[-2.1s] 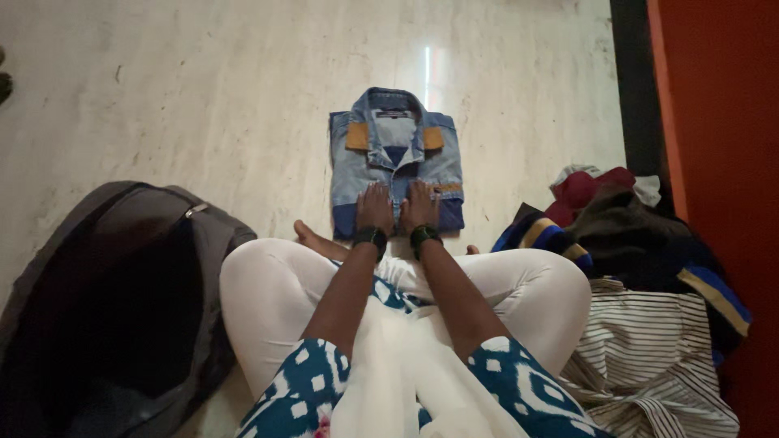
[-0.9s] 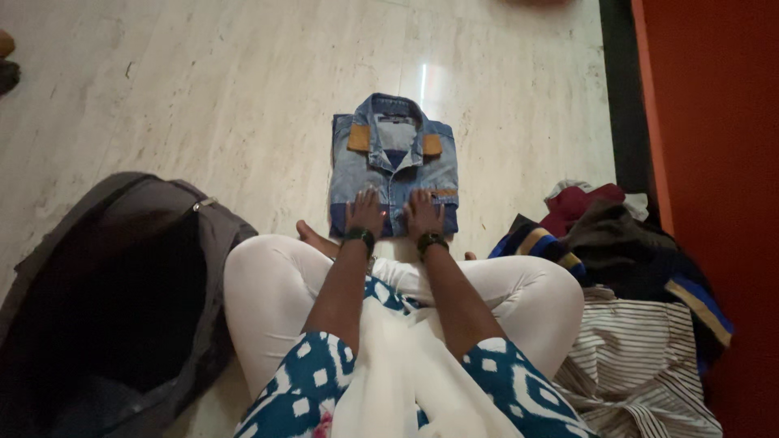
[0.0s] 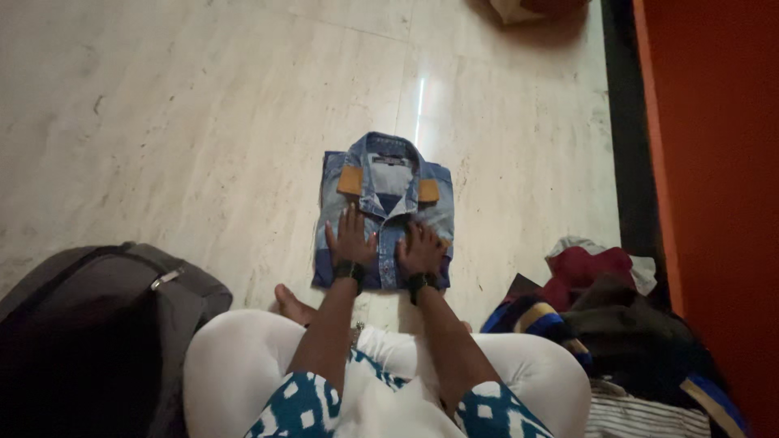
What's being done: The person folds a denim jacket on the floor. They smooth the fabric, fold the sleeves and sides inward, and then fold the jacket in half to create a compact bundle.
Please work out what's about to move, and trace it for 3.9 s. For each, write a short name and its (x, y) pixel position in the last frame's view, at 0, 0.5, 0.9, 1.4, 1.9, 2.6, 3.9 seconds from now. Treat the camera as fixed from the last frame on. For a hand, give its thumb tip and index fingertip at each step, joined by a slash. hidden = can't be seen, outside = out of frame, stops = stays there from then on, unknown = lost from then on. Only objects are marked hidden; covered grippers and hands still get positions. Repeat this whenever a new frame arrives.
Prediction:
left hand: (373, 236)/(358, 214) (373, 221)/(361, 199) (362, 230)/(339, 208) (387, 258)/(380, 231) (383, 254)/(372, 221) (381, 261)/(367, 230) (355, 241)/(340, 216)
right hand: (400, 241)/(413, 222) (395, 225)/(411, 207) (411, 236)/(431, 217) (401, 257)/(411, 234) (398, 251)/(412, 227) (401, 256)/(415, 232) (400, 245)/(420, 223)

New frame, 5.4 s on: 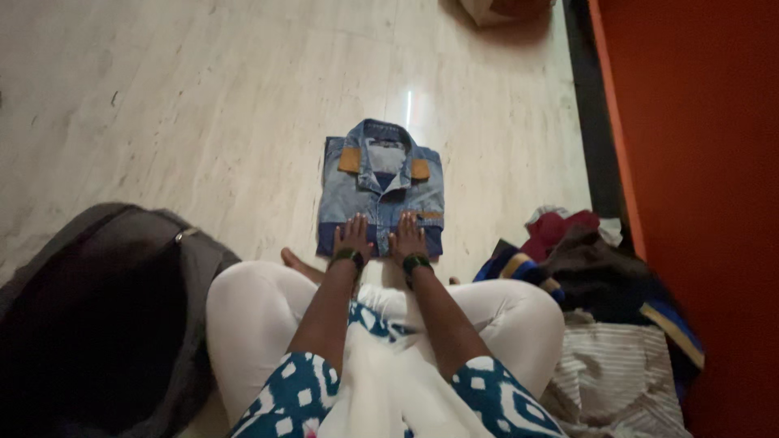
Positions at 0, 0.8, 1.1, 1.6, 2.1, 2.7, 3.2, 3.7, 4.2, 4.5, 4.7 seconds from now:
left hand: (372, 242)/(364, 215) (364, 237)/(360, 215) (332, 223)/(308, 208) (358, 225)/(339, 205) (362, 212)/(355, 201) (329, 216)/(305, 199) (368, 234)/(355, 211) (366, 235)/(358, 212) (371, 240)/(361, 225) stops
right hand: (390, 232)/(403, 210) (380, 236)/(382, 213) (392, 228)/(410, 211) (384, 228)/(400, 210) (384, 217)/(391, 206) (417, 216)/(442, 206) (394, 229)/(403, 214) (391, 210)/(396, 196) (391, 218)/(404, 203) (392, 214)/(401, 201) (390, 206)/(403, 183)

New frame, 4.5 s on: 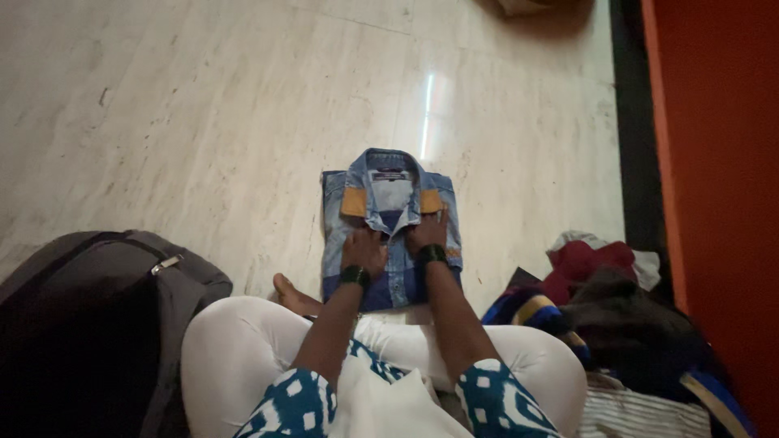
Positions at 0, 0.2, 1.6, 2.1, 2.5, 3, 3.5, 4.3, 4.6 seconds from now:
folded blue denim jacket: (391, 232) (391, 232) (388, 229) (389, 252) (389, 273) (392, 266) (347, 326) outside outside
left hand: (385, 248)/(377, 232) (386, 250)/(373, 230) (359, 216)/(327, 195) (359, 225)/(338, 212) (365, 254)/(348, 240) (357, 255)/(353, 243) (277, 271)/(278, 250) outside outside
right hand: (410, 224)/(419, 210) (408, 215)/(423, 191) (427, 225)/(453, 216) (438, 235)/(431, 234) (421, 258)/(417, 255) (425, 266)/(423, 255) (440, 317)/(424, 296) (257, 383)/(228, 383) (192, 379)/(174, 367)

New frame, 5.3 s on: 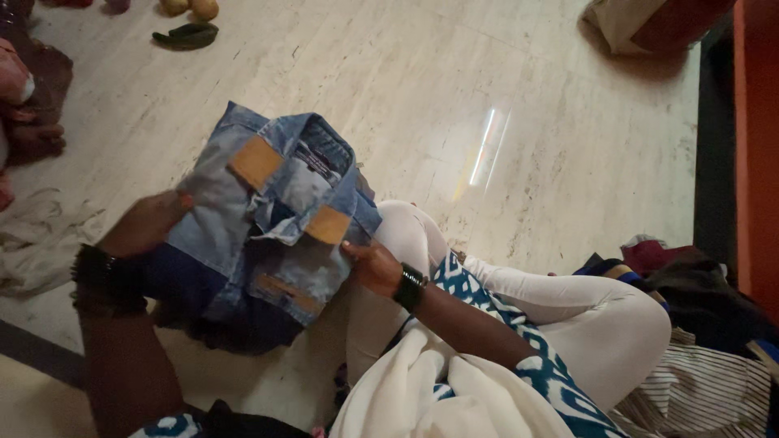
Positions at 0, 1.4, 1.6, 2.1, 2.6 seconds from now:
folded blue denim jacket: (268, 223) (275, 223) (275, 232) (277, 242) (272, 243)
left hand: (191, 202)/(190, 200) (187, 199)/(184, 208) (192, 202)/(189, 214) (212, 223)/(183, 221) (218, 230)/(186, 233)
right hand: (345, 245)/(335, 240) (338, 246)/(346, 229) (334, 252)/(347, 236) (327, 261)/(337, 270) (359, 239)/(356, 265)

